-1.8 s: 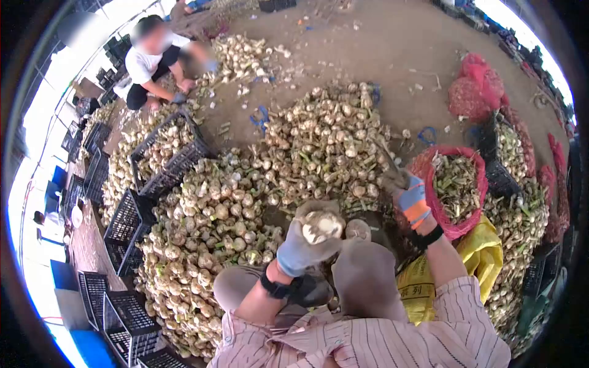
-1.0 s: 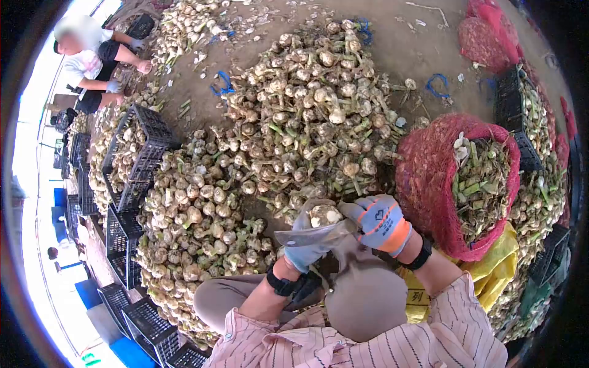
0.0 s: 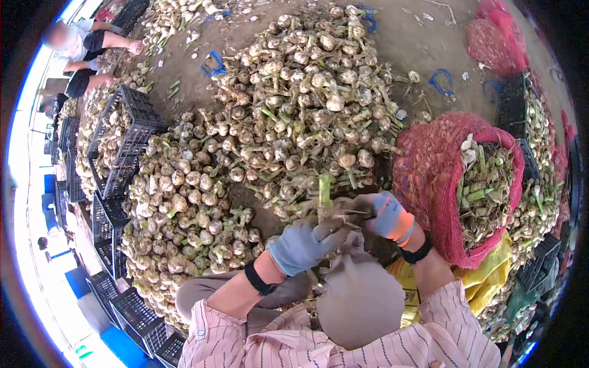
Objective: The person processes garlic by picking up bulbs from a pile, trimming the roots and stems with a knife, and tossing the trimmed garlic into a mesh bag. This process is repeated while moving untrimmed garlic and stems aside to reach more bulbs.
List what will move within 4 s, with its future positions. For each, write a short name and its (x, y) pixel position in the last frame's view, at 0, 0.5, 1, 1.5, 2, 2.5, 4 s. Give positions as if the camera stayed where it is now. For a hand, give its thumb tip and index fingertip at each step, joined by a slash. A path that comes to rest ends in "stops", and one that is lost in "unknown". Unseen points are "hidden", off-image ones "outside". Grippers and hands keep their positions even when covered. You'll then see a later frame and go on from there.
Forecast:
curved knife: (348, 213) (372, 197) (342, 181) (313, 228) (308, 241) (334, 192) (356, 211)
garlic bulb with green stem: (326, 226) (198, 250) hidden hidden hidden hidden hidden
garlic bulb: hidden (268, 194) (268, 194) (304, 228) (310, 229) (329, 227) hidden
garlic bulb: (287, 192) (287, 192) (287, 192) (287, 192) (287, 192) (287, 192) (274, 188)
left hand: (327, 243)/(344, 229) (210, 271)/(206, 249) (270, 213)/(274, 207) (315, 243)/(302, 210) (333, 241)/(331, 227) (341, 238)/(321, 195) (290, 202)/(278, 186)
right hand: (355, 224)/(348, 209) (377, 220)/(381, 212) (343, 203)/(344, 194) (341, 235)/(332, 214) (340, 237)/(338, 219) (337, 227)/(335, 215) (357, 226)/(356, 217)

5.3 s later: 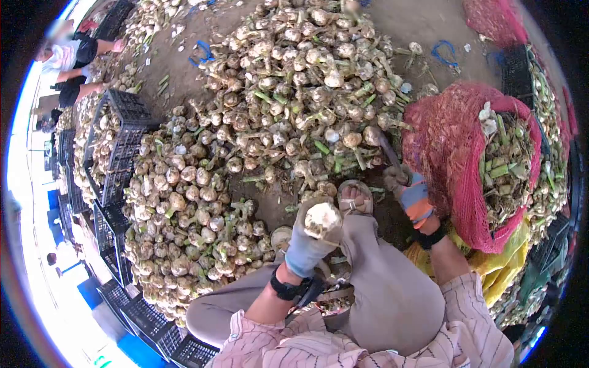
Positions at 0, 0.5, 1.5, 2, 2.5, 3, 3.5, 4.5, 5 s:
curved knife: (390, 155) (352, 205) (365, 193) (329, 194) (316, 209) (383, 177) (330, 207) (377, 201) (391, 142)
garlic bulb: (271, 174) (271, 174) (271, 174) (295, 193) (323, 198) (332, 218) (331, 223) hidden hidden
garlic bulb: hidden hidden hidden hidden hidden hidden hidden (318, 190) (339, 186)
left hand: (346, 235)/(330, 201) (337, 234)/(349, 209) (253, 203)/(243, 186) (307, 205)/(290, 171) (331, 210)/(338, 196) (351, 232)/(334, 194) (339, 237)/(354, 232) (309, 210)/(302, 184) (339, 203)/(310, 167)
right hand: (398, 175)/(389, 173) (363, 218)/(354, 199) (374, 213)/(374, 201) (354, 208)/(351, 190) (348, 214)/(346, 193) (386, 188)/(382, 180) (362, 211)/(356, 192) (379, 216)/(380, 205) (365, 186)/(360, 174)

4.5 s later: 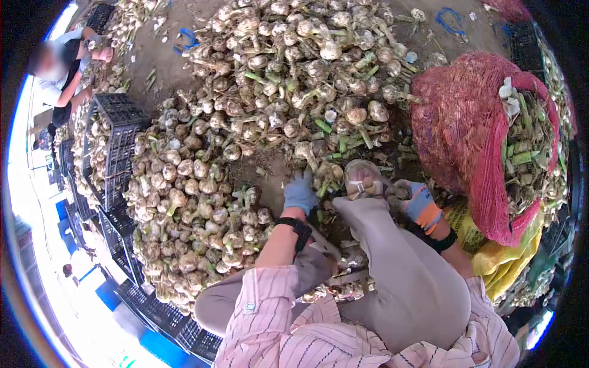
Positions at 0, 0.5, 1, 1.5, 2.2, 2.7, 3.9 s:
curved knife: (387, 184) (401, 120) (361, 188) (346, 203) (382, 190) (388, 185) (347, 198)
garlic bulb: (322, 172) (344, 171) (352, 169) (355, 184) (353, 212) (329, 222) hidden
tan garlic bulb: (356, 116) (356, 116) (356, 116) (356, 116) (356, 116) (356, 116) (350, 184)
left hand: (314, 194)/(305, 167) (344, 194)/(308, 156) (362, 199)/(358, 164) (370, 207)/(368, 186) (368, 225)/(368, 186) (339, 243)/(349, 228) (374, 210)/(363, 173)
right hand: (390, 200)/(391, 188) (373, 172)/(367, 158) (388, 199)/(385, 166) (381, 202)/(377, 173) (374, 210)/(368, 187) (396, 194)/(392, 178) (383, 208)/(384, 180)

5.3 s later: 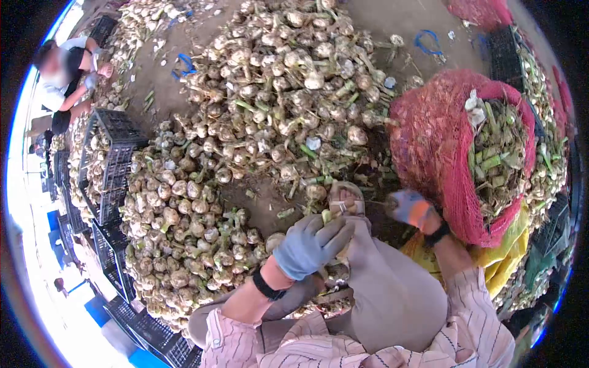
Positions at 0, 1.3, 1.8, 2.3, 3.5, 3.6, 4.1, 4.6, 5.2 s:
curved knife: (377, 203) (319, 179) (316, 228) (383, 151) (376, 162) (367, 153) (341, 147) (315, 215) (384, 146)
garlic bulb: (356, 135) (330, 168) (321, 208) (325, 229) (185, 266) hidden hidden hidden hidden
garlic bulb: hidden hidden hidden hidden hidden hidden (345, 177) (320, 203) (325, 222)
left hand: (335, 243)/(350, 225) (339, 194)/(322, 156) (340, 230)/(330, 199) (344, 250)/(328, 205) (206, 278)/(194, 264) (197, 285)/(183, 272) (339, 188)/(340, 163) (336, 224)/(331, 195) (347, 235)/(335, 205)
right hand: (389, 211)/(388, 200) (340, 185)/(331, 156) (353, 226)/(346, 197) (394, 173)/(386, 168) (382, 185)/(388, 172) (368, 170)/(376, 155) (350, 183)/(351, 167) (354, 219)/(346, 189) (385, 170)/(380, 168)

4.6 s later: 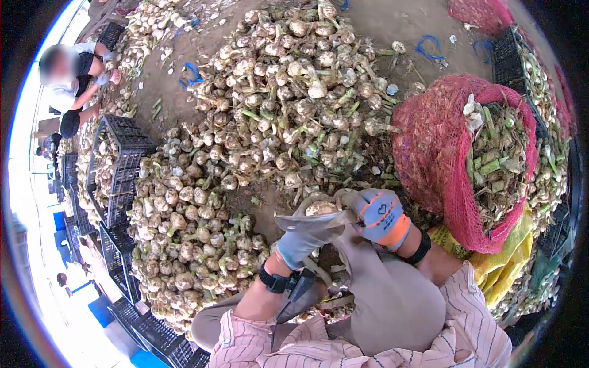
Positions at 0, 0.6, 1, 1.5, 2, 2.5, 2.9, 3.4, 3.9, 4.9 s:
curved knife: (316, 222) (385, 153) (354, 218) (370, 198) (353, 180) (350, 205) (320, 232) (383, 178) (357, 212) (372, 128)
garlic bulb: (320, 210) (325, 228) (329, 227) (324, 232) hidden hidden hidden hidden hidden hidden
garlic bulb: (320, 199) (320, 199) (320, 199) (320, 199) (320, 199) (320, 210) (328, 217) (318, 243) (330, 232) hidden
left hand: (336, 230)/(331, 202) (346, 241)/(335, 212) (349, 239)/(340, 195) (329, 248)/(340, 233) (266, 241)/(250, 231) (326, 225)/(323, 202) (348, 236)/(339, 206) (339, 258)/(320, 219) (342, 248)/(338, 213) (190, 281)/(174, 270)
right hand: (354, 225)/(346, 196) (385, 178)/(381, 176) (350, 229)/(344, 207) (376, 213)/(373, 200) (359, 201)/(361, 189) (363, 218)/(361, 200) (355, 229)/(350, 202) (376, 201)/(373, 193) (353, 230)/(349, 213) (371, 147)/(375, 139)

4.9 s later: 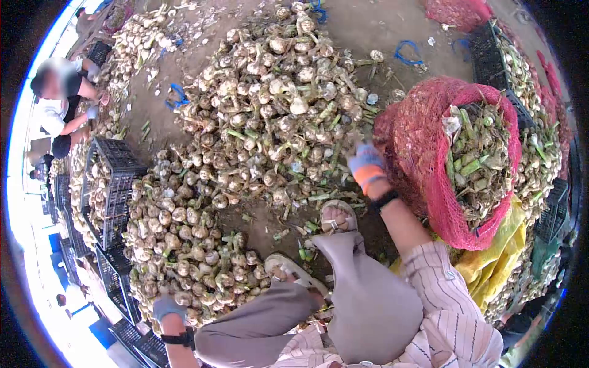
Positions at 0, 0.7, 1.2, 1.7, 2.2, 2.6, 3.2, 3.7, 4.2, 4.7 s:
curved knife: (353, 140) (316, 165) (310, 240) (333, 187) (321, 229) (373, 210) (340, 177) (345, 193) stops
garlic bulb: (353, 138) (318, 211) (313, 223) (318, 232) (314, 238) (240, 265) hidden hidden hidden hidden
handful of cut garlic stems: hidden hidden hidden hidden hidden hidden (301, 182) (275, 199) (253, 215) (297, 180)
left hand: (189, 299)/(172, 289) (342, 222)/(314, 187) (333, 236)/(333, 217) (334, 242)/(315, 202) (326, 250)/(330, 241) (253, 286)/(248, 268) (313, 197)/(313, 176) (286, 217)/(279, 199) (272, 224)/(258, 212) (311, 195)/(304, 182)
right hand: (354, 158)/(357, 150) (337, 211)/(328, 194) (348, 232)/(340, 210) (336, 232)/(327, 218) (354, 229)/(345, 211) (384, 223)/(383, 213) (342, 201)/(343, 190) (357, 214)/(354, 200) (352, 209)/(351, 197) (349, 206)/(351, 193)

